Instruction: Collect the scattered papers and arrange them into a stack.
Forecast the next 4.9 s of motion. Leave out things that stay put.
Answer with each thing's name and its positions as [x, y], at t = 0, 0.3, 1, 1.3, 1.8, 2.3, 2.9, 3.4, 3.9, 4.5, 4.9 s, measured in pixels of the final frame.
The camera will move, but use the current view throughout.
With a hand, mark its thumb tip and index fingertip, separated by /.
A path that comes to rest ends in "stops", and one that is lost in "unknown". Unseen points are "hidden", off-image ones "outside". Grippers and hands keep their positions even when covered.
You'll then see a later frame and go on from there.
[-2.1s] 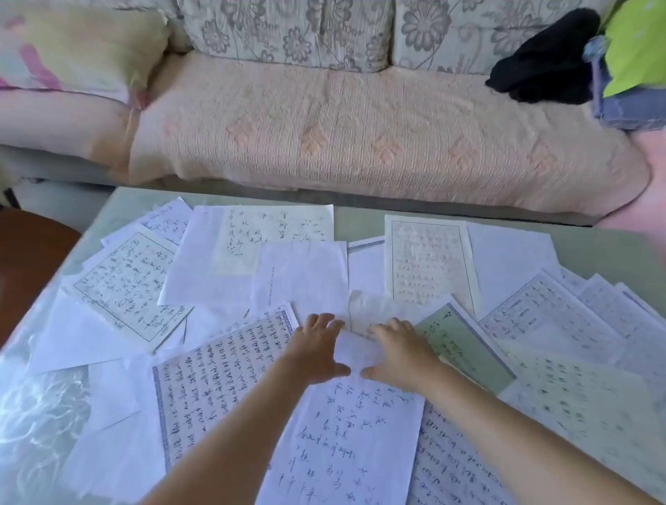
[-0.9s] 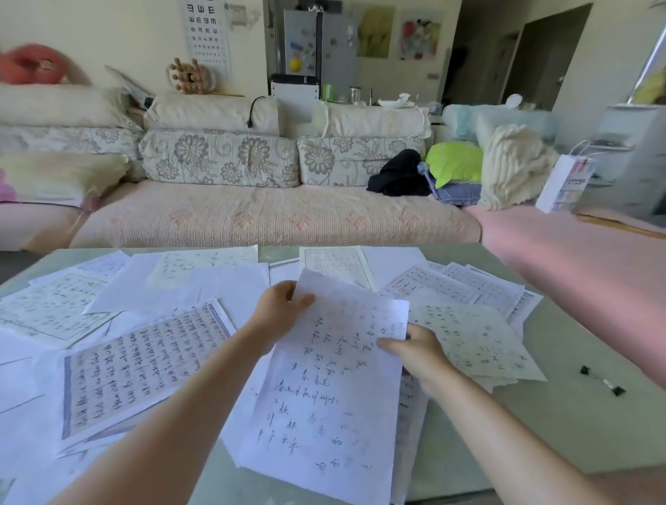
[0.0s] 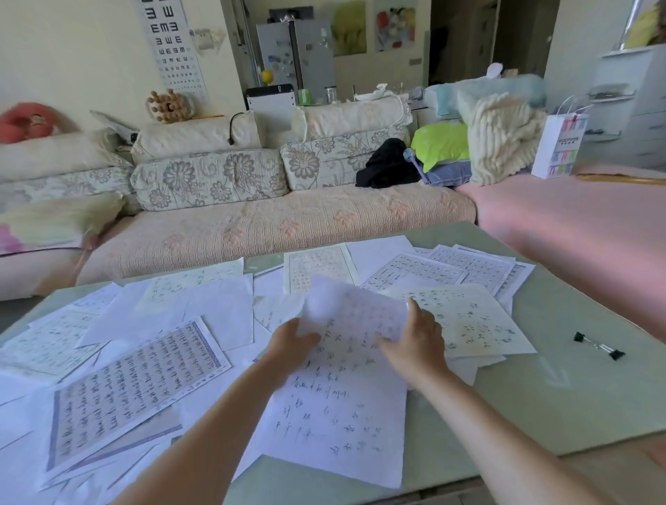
white handwritten sheets: [341, 375] [340, 354] [329, 345] [293, 345] [285, 353] [332, 370] [308, 386] [294, 385] [299, 384] [324, 389] [317, 331]
purple-bordered handwritten sheet: [133, 390] [133, 390] [133, 390] [133, 390] [133, 390] [133, 390] [133, 390] [144, 387] [157, 369] [254, 385] [285, 393]
white sheet with small ink marks: hidden [258, 442] [258, 442] [258, 442] [258, 442] [248, 448] [222, 444] [153, 463] stops
left hand: [314, 333]/[312, 325] [301, 317]/[299, 317] [277, 339]/[281, 343] [257, 347]/[259, 336] [238, 360]/[243, 349] [254, 417]/[261, 367] [243, 393]/[229, 348] [207, 380]/[210, 365] [169, 344]/[181, 323] [271, 394]/[264, 358] [262, 413]/[297, 390]
right hand: [377, 336]/[412, 298] [375, 332]/[383, 328] [365, 323]/[369, 295] [331, 329]/[357, 303] [321, 350]/[333, 339] [356, 353]/[364, 336] [321, 361]/[331, 349] [320, 376]/[323, 364] [326, 368]/[327, 354] [332, 364]/[326, 362] [324, 365]/[322, 352]

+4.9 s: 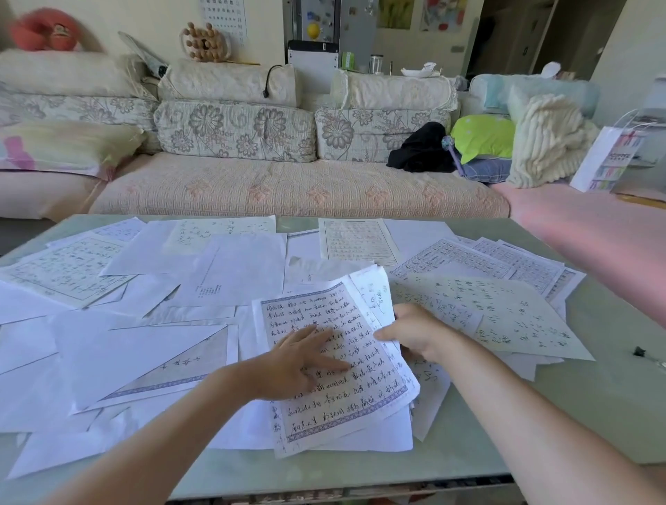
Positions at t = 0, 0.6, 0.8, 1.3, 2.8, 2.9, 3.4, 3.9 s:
purple-bordered handwritten sheet: [333, 359] [330, 299] [334, 245] [351, 262] [353, 330] stops
sheets with green handwriting: hidden [416, 375] [416, 375] [416, 375] [426, 363] [428, 361] [463, 325] [485, 344]
left hand: [311, 377]/[351, 359] [299, 268]/[287, 266] [300, 228]/[287, 221] [312, 256]/[293, 242] [448, 333]/[433, 289] [452, 331]/[435, 289] [433, 287]/[433, 273] [485, 305]/[463, 272]
right hand: [376, 338]/[371, 325] [380, 297]/[383, 271] [392, 266]/[394, 247] [402, 279]/[403, 257] [446, 324]/[469, 308] [454, 324]/[475, 316] [528, 313]/[550, 282] [494, 317]/[497, 294]

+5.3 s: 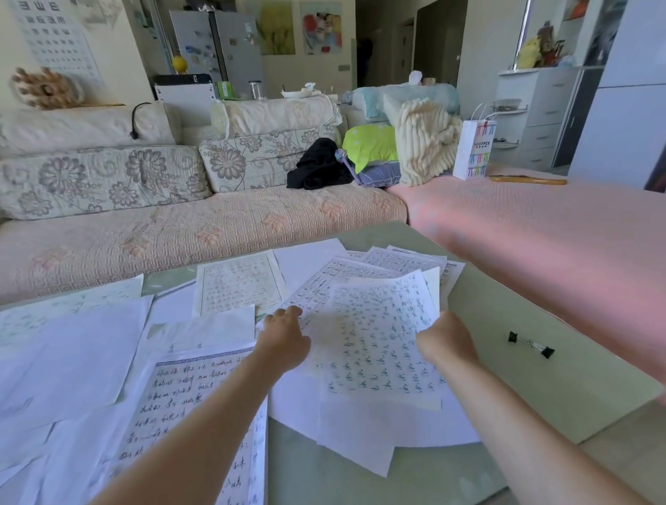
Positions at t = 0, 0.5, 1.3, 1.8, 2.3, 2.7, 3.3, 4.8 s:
sheets with green handwriting: [380, 338] [386, 331] [360, 325] [378, 317] [352, 329] [342, 334] [322, 252] [183, 439]
left hand: [305, 335]/[298, 311] [324, 323]/[318, 324] [307, 320]/[311, 309] [327, 306]/[288, 288] [306, 312]/[308, 321] [303, 319]/[302, 307] [280, 246]/[261, 230] [113, 415]/[122, 395]
right hand: [432, 342]/[434, 333] [432, 334]/[436, 320] [404, 323]/[402, 311] [423, 320]/[427, 305] [408, 322]/[402, 304] [390, 319]/[397, 293] [379, 258]/[388, 251] [254, 387]/[270, 353]

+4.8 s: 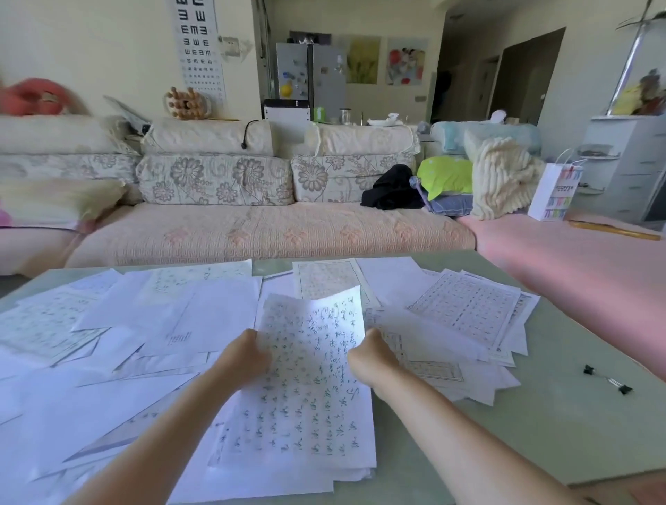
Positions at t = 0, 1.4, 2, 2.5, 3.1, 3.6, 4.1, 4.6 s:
sheets with green handwriting: [307, 380] [309, 358] stops
grid worksheets with red characters: [466, 305] [466, 305] [449, 302] [428, 304] [498, 320] [490, 316] [480, 317] [471, 305]
left hand: [259, 352]/[260, 341] [355, 318]/[353, 296] [400, 305]/[389, 308] [384, 318]/[385, 305] [408, 305]/[403, 295] [436, 303]/[430, 299] [447, 302]/[431, 296] [443, 308]/[441, 301]
right hand: [359, 356]/[367, 335] [430, 334]/[429, 318] [460, 334]/[453, 322] [469, 322]/[484, 302] [535, 338]/[543, 328] [531, 333]/[540, 321] [505, 330]/[525, 321] [499, 321]/[519, 313]

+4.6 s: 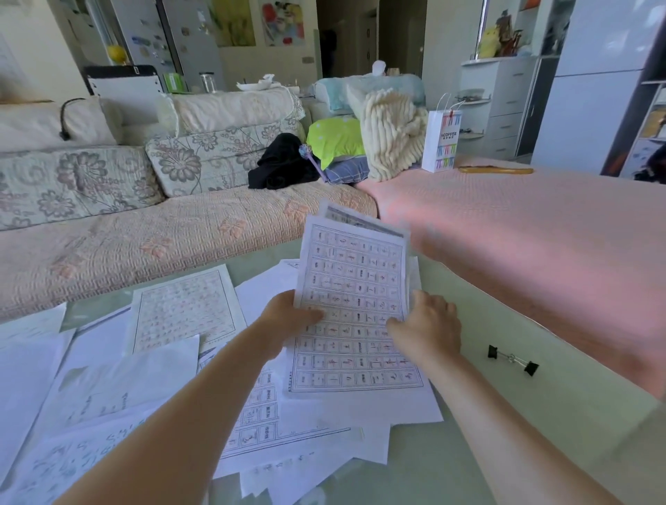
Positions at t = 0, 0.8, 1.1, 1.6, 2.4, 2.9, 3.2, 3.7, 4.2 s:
grid worksheets with red characters: [352, 310] [246, 274] [261, 319] [209, 365] outside outside stops
blank white sheets: hidden hidden hidden hidden [276, 323] [276, 323] [286, 313] [318, 323] [336, 343]
left hand: [324, 317]/[321, 307] [216, 288]/[198, 274] [221, 320]/[199, 297] [144, 340]/[141, 322] outside [215, 396]/[216, 359] [280, 374]/[284, 345] [245, 363]/[287, 341] [300, 335]/[288, 334]
right hand: [393, 317]/[415, 298] [316, 260]/[325, 238] [332, 296]/[330, 270] [290, 334]/[293, 298] [161, 499]/[177, 487] [275, 399]/[287, 339] [293, 361]/[304, 330] [361, 359]/[343, 356] [358, 360]/[376, 325]

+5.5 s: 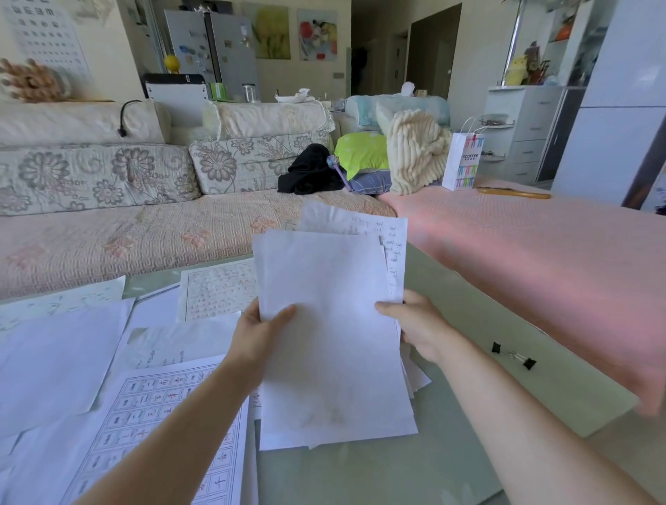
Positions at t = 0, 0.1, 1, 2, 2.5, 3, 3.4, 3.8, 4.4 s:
blank white sheets: [331, 338] [327, 330] [326, 310] [149, 493] [158, 462] stops
bordered grid practice sheets: hidden hidden hidden [327, 295] [327, 295] [327, 295] [329, 317] [348, 338] [390, 333]
left hand: [298, 309]/[292, 300] [292, 297]/[286, 290] [266, 312]/[265, 286] [65, 469]/[66, 439] [103, 412]/[95, 380] [269, 353]/[256, 340] [270, 328]/[265, 329] [318, 324]/[304, 323] [319, 325]/[309, 311]
right hand: [376, 308]/[375, 301] [379, 302]/[377, 287] [388, 310]/[374, 287] [215, 428]/[245, 382] [245, 387]/[251, 365] [328, 336]/[343, 299] [343, 345]/[344, 320] [353, 353]/[354, 329] [425, 335]/[429, 327]

